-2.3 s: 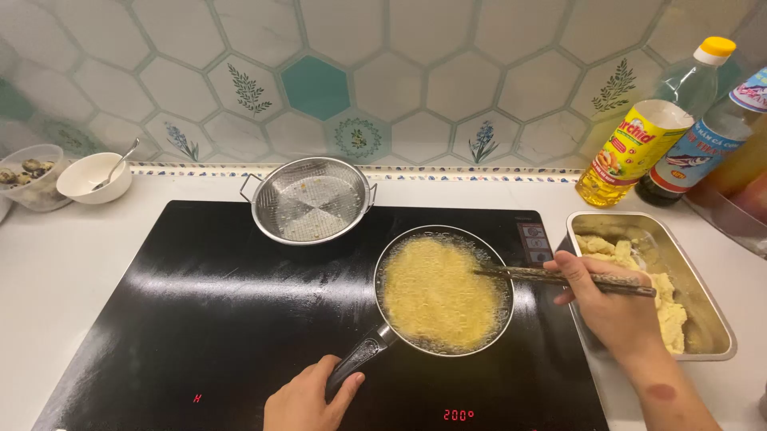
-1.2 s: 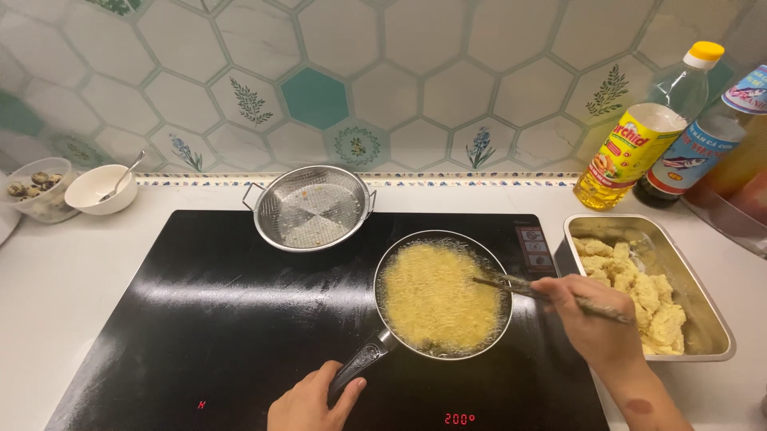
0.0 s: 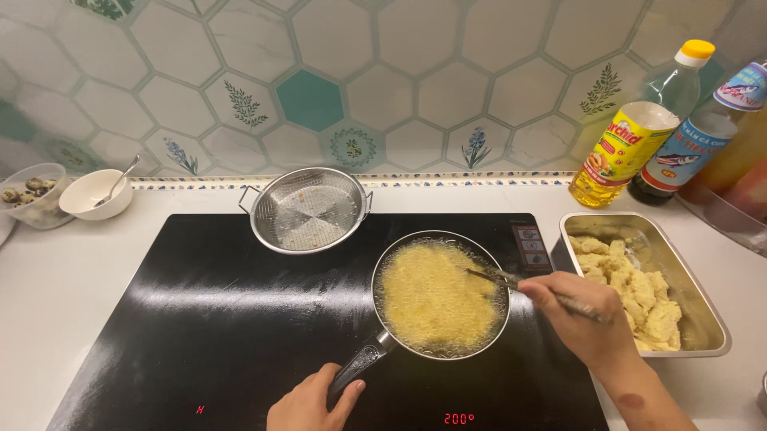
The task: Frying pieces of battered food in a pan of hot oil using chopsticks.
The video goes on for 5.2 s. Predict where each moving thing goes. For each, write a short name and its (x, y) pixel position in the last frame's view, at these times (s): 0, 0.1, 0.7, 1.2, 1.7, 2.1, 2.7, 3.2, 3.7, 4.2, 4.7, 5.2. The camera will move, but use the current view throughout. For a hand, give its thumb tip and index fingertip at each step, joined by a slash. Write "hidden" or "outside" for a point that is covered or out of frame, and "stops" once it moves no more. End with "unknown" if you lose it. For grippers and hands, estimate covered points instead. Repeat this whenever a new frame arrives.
pair of dark wooden chopsticks: (537, 291) (545, 285) (574, 307) (520, 324) (532, 335) (547, 352) (544, 322) (552, 329) (503, 326) (499, 311) (550, 303) (550, 341)
right hand: (527, 290)/(527, 286) (542, 274)/(535, 273) (563, 291)/(558, 298) (504, 330)/(503, 318) (516, 346)/(510, 327) (524, 364)/(518, 344) (561, 293)/(540, 312) (547, 306)/(537, 322) (500, 320)/(488, 317) (498, 303)/(488, 299) (561, 287)/(542, 290) (554, 326)/(538, 330)

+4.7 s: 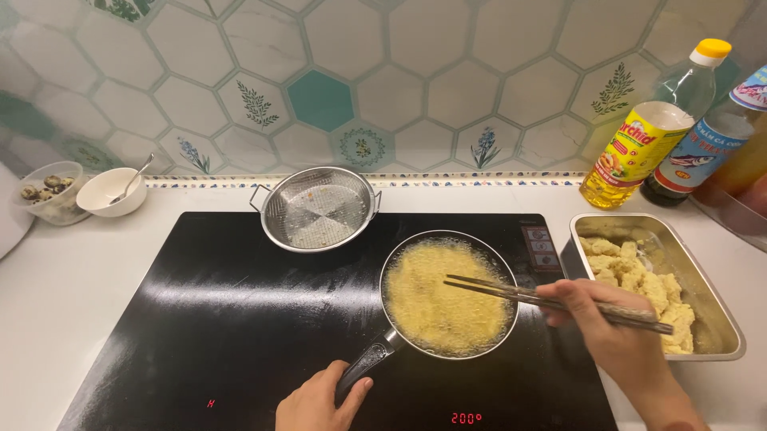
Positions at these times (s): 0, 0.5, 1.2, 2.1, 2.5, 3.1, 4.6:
pair of dark wooden chopsticks: (557, 303) (557, 342) (568, 317) (585, 312) (602, 305) (599, 313) (588, 308)
right hand: (569, 287)/(550, 290) (561, 327)/(545, 330) (558, 311)/(554, 308) (587, 299)/(573, 300) (623, 282)/(593, 292) (589, 297)/(582, 297) (605, 291)/(582, 294)

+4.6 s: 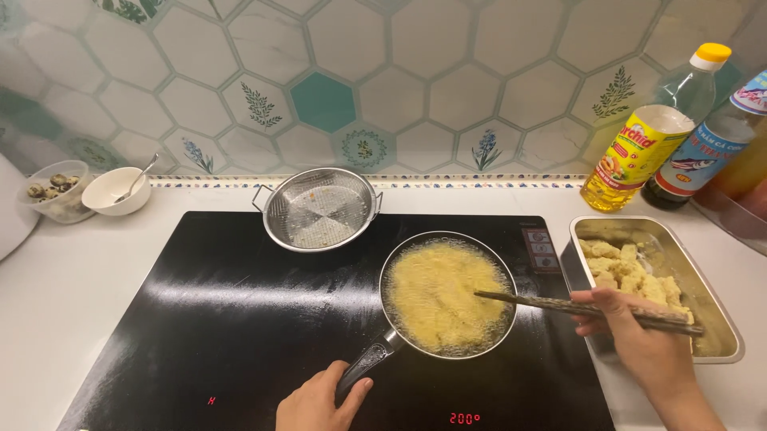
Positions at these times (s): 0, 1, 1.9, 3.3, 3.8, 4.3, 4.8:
pair of dark wooden chopsticks: (588, 310) (509, 317) (504, 305) (526, 289) (527, 291) (462, 284) (469, 269)
right hand: (606, 293)/(583, 296) (493, 331)/(488, 314) (493, 306)/(489, 299) (518, 284)/(511, 280) (514, 282)/(514, 280) (447, 302)/(444, 291) (461, 272)/(458, 266)

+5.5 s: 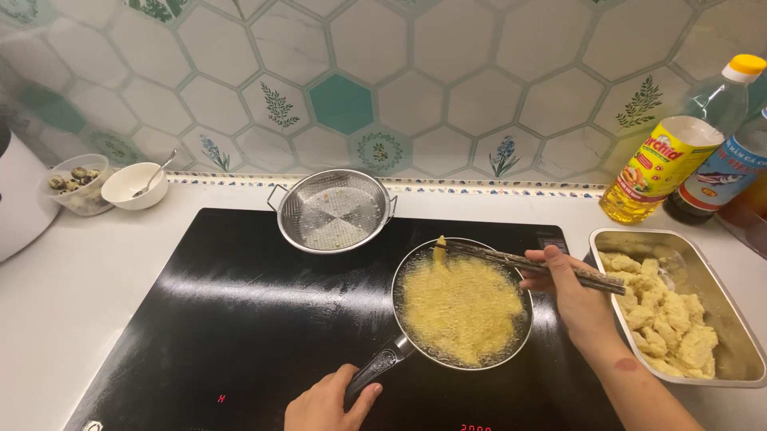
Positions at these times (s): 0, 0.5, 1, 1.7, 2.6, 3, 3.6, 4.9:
pair of dark wooden chopsticks: (530, 263) (554, 257) (540, 246) (523, 263) (497, 294) (503, 285) (500, 264) (490, 320)
battered food piece: (440, 251) (452, 259) (454, 260) hidden hidden hidden hidden hidden
battered food piece: hidden hidden hidden hidden hidden (419, 281) (410, 266) (416, 287)
right hand: (554, 250)/(530, 258) (565, 242)/(548, 245) (530, 237)/(526, 240) (514, 258)/(510, 260) (485, 290)/(484, 286) (501, 279)/(493, 276) (520, 240)/(499, 258) (478, 324)/(480, 321)

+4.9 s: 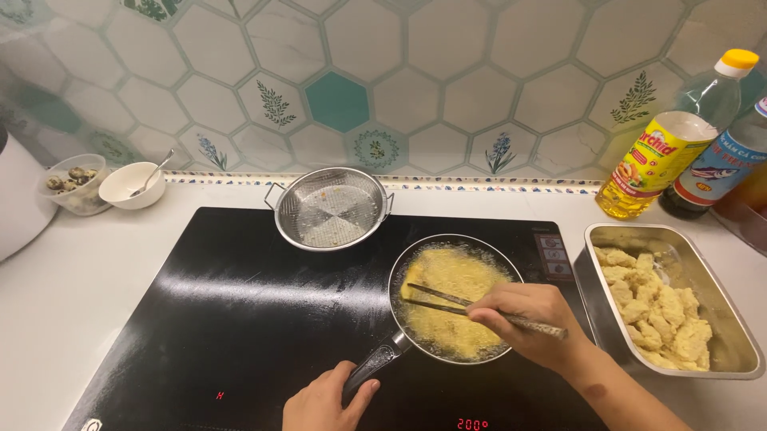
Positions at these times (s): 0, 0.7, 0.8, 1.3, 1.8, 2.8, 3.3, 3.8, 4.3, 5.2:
pair of dark wooden chopsticks: (485, 311) (501, 294) (506, 286) (479, 298) (483, 300) (597, 331) (602, 343) (608, 348) (613, 340) (548, 339)
left hand: (374, 384)/(355, 377) (373, 384)/(354, 382) (374, 384)/(355, 381) (375, 383)/(356, 381) (373, 384)/(355, 380) (371, 390)/(353, 360) (381, 396)/(361, 351) outside (401, 387)/(379, 385) (375, 388)/(357, 382)
right hand: (474, 315)/(476, 312) (495, 277)/(491, 285) (502, 269)/(494, 279) (465, 294)/(470, 296) (472, 299)/(463, 292) (597, 326)/(582, 320) (588, 328)/(585, 331) (609, 328)/(595, 329) (613, 333)/(599, 323) (535, 339)/(526, 325)

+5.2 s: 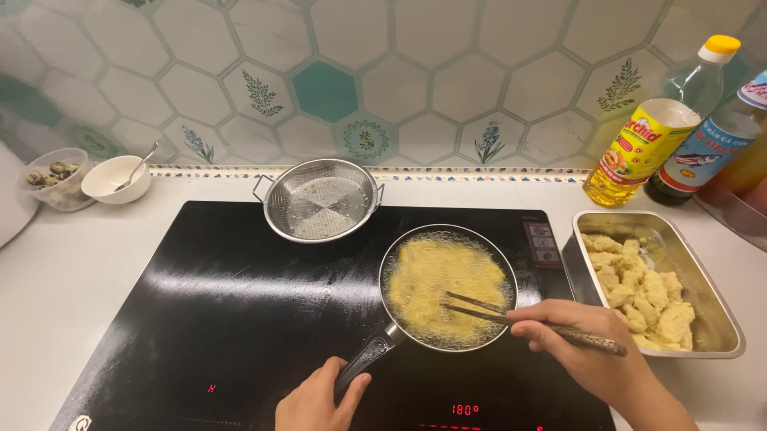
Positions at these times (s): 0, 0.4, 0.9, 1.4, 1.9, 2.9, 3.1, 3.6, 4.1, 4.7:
pair of dark wooden chopsticks: (535, 324) (513, 326) (538, 305) (536, 310) (529, 316) (546, 313) (562, 326) (545, 345) (573, 320) (576, 334)
battered food piece: hidden hidden (436, 291) (434, 295) (437, 309) (442, 311) (452, 307) (445, 307) (453, 301) (443, 299)
right hand: (522, 325)/(513, 312) (497, 332)/(490, 314) (555, 286)/(531, 294) (548, 294)/(529, 295) (530, 302)/(518, 305) (557, 301)/(540, 304) (558, 308)/(548, 310) (525, 342)/(527, 331) (607, 293)/(581, 297) (567, 320)/(557, 316)

